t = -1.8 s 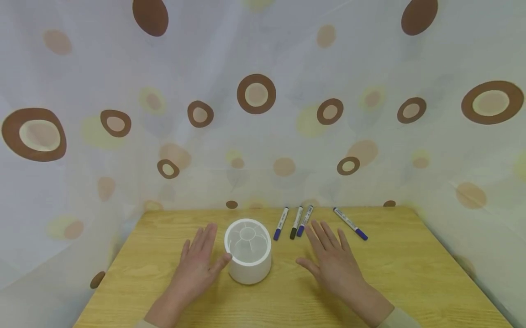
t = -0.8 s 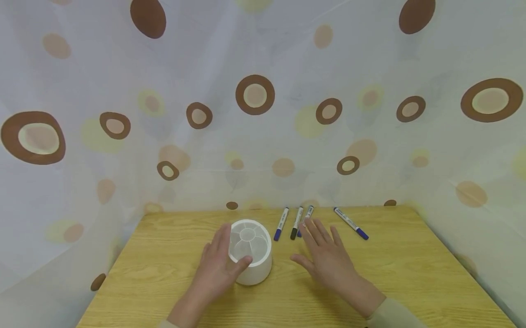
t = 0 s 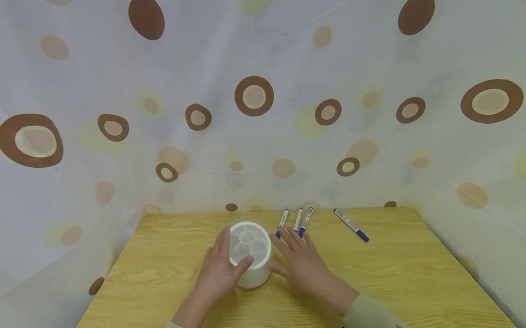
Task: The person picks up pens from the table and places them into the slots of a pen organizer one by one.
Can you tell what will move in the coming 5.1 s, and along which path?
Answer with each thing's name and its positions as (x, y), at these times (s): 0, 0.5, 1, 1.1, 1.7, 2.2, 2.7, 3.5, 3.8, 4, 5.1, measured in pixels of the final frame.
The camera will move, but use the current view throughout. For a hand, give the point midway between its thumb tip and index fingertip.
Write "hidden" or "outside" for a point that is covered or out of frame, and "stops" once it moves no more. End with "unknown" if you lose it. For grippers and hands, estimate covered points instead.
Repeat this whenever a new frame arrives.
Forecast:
white marker with blue caps: (282, 223) (282, 223) (282, 223) (282, 223) (282, 223) (282, 223) (282, 223) (282, 227) (285, 224) (287, 223) (291, 216)
right hand: (276, 245) (272, 242) (275, 236) (278, 234) (292, 222) (294, 213) (291, 211) (292, 217) (299, 219) (302, 221) (306, 213)

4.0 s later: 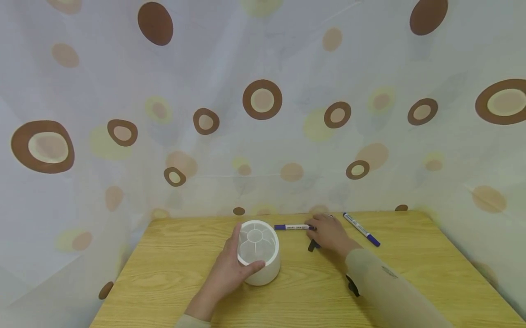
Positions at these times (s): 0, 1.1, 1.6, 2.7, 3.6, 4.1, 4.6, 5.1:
white marker with blue caps: (295, 227) (299, 220) (300, 214) (284, 211) (275, 220) (257, 227) stops
right hand: (310, 224) (314, 217) (313, 208) (301, 203) (287, 208) (293, 208) (310, 208) (326, 211)

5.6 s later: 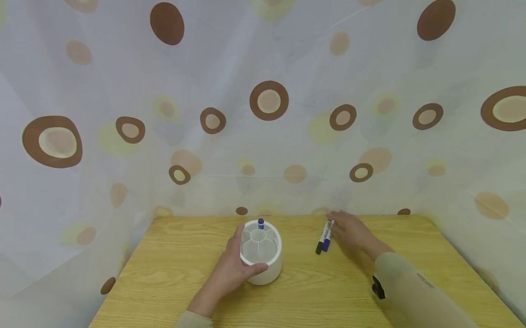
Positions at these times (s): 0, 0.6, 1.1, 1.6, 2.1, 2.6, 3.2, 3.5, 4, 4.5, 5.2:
white marker with black caps: (322, 238) (322, 238) (320, 238) (320, 240) (318, 239) (317, 231) (314, 222) (313, 218) (308, 222) (298, 230) (286, 230)
right hand: (332, 219) (330, 225) (333, 228) (336, 230) (335, 231) (334, 226) (333, 215) (333, 213) (329, 215) (317, 219) (302, 220)

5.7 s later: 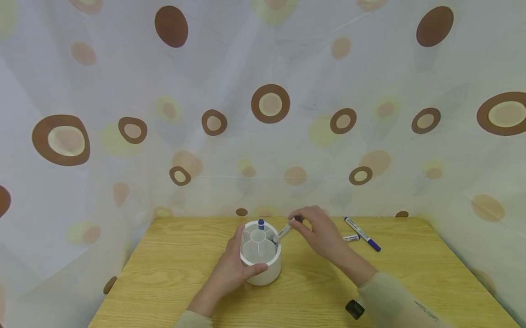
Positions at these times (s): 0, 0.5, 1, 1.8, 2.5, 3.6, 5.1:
white marker with black caps: (285, 231) (280, 233) (270, 226) stops
white marker with blue caps: (350, 239) (350, 239) (350, 239) (350, 239) (350, 239) (350, 239) (340, 241)
right hand: (294, 219) (285, 220) (287, 220) (303, 224) (332, 225) (351, 230) (354, 239)

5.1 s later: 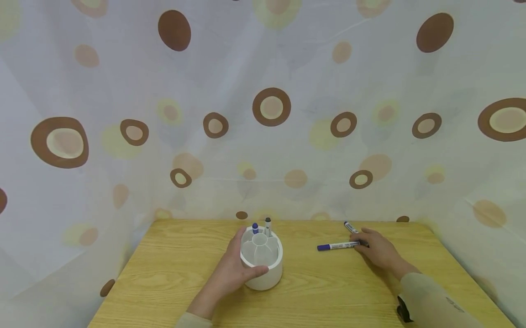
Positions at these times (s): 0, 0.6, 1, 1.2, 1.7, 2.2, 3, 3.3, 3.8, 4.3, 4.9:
white marker with blue caps: (339, 245) (338, 239) (334, 235) (332, 235) (329, 230) (327, 232) (313, 235) (304, 235) (293, 239) (287, 246) (274, 236)
right hand: (354, 242) (353, 236) (348, 229) (346, 228) (343, 222) (338, 220) (322, 222) (315, 221) (302, 225) (294, 228) (291, 227)

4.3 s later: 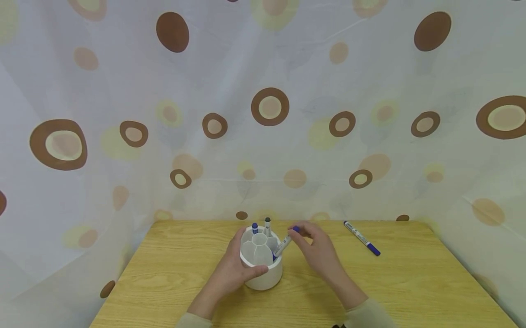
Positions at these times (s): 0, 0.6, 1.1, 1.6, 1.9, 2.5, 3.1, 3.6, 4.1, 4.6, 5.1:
white marker with blue caps: (284, 244) (271, 233) stops
right hand: (293, 228) (290, 227) (297, 228) (304, 229) (310, 229) (325, 223) (342, 220) (351, 218) (355, 222) stops

